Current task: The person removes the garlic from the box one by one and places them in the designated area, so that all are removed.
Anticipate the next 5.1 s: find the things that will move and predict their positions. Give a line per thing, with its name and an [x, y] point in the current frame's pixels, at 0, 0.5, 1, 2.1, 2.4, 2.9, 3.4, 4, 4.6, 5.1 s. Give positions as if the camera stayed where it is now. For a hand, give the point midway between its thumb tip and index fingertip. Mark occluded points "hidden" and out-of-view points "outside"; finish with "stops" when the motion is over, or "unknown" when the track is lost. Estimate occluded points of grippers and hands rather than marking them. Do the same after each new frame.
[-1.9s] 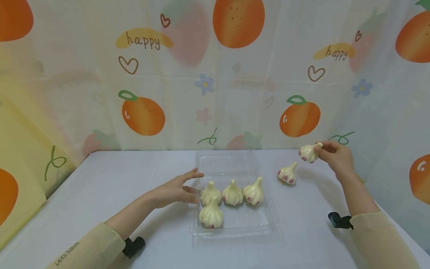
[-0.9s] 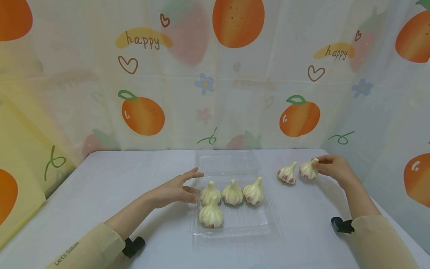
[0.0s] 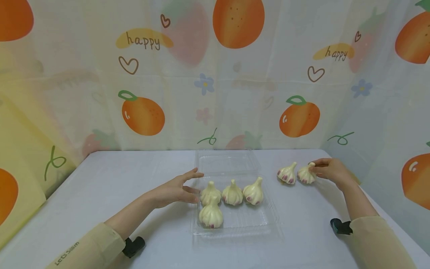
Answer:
right hand: [305, 167] [304, 167] [302, 165] [285, 147] [270, 150] [244, 168] [225, 184] [210, 199] [209, 204] [210, 207]

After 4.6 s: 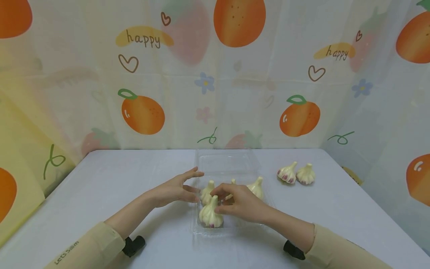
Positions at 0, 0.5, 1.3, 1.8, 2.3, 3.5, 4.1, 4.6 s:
garlic bulb: [211, 215] [213, 215] [212, 214] [219, 198] [241, 167] [300, 143] [323, 148] [329, 165]
right hand: [209, 203] [210, 206] [212, 204] [221, 188] [244, 160] [305, 140] [326, 146] [332, 160]

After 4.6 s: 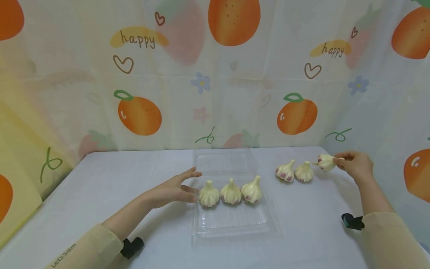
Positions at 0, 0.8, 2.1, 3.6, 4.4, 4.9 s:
garlic bulb: [326, 163] [325, 172] stops
right hand: [330, 158] [329, 165] [328, 155] [276, 147] [251, 168] [248, 179]

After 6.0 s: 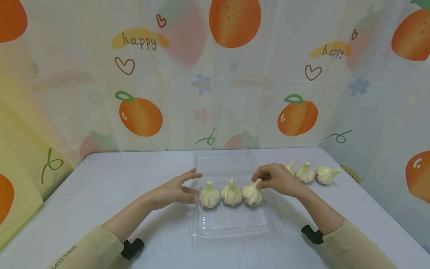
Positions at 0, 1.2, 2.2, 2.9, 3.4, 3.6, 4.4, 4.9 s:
garlic bulb: [252, 194] [261, 178] [283, 169] [296, 183] [298, 190] stops
right hand: [251, 184] [262, 169] [284, 160] [294, 173] [295, 180] [295, 182] [294, 180] [293, 174]

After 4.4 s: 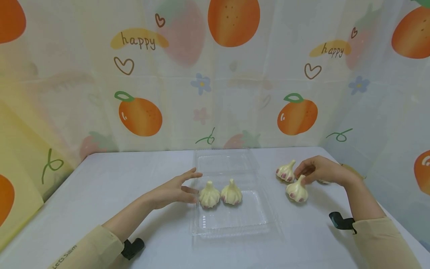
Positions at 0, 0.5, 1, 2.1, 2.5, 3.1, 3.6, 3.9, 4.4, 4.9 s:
right hand: [294, 179] [293, 174] [289, 166] [260, 166] [250, 171] [234, 181] [227, 184] [227, 184] [226, 186] [226, 188]

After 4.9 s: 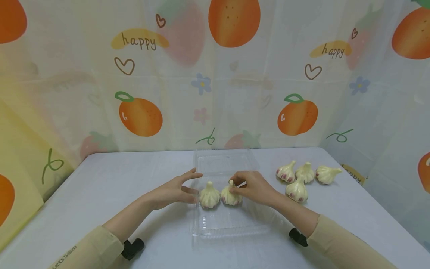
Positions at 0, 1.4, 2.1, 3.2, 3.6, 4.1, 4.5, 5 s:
garlic bulb: [231, 195] [238, 182] [247, 171] [269, 158] [280, 156] [297, 157] [310, 163] [321, 173]
right hand: [226, 188] [235, 175] [246, 165] [268, 152] [279, 150] [297, 150] [309, 155] [319, 165]

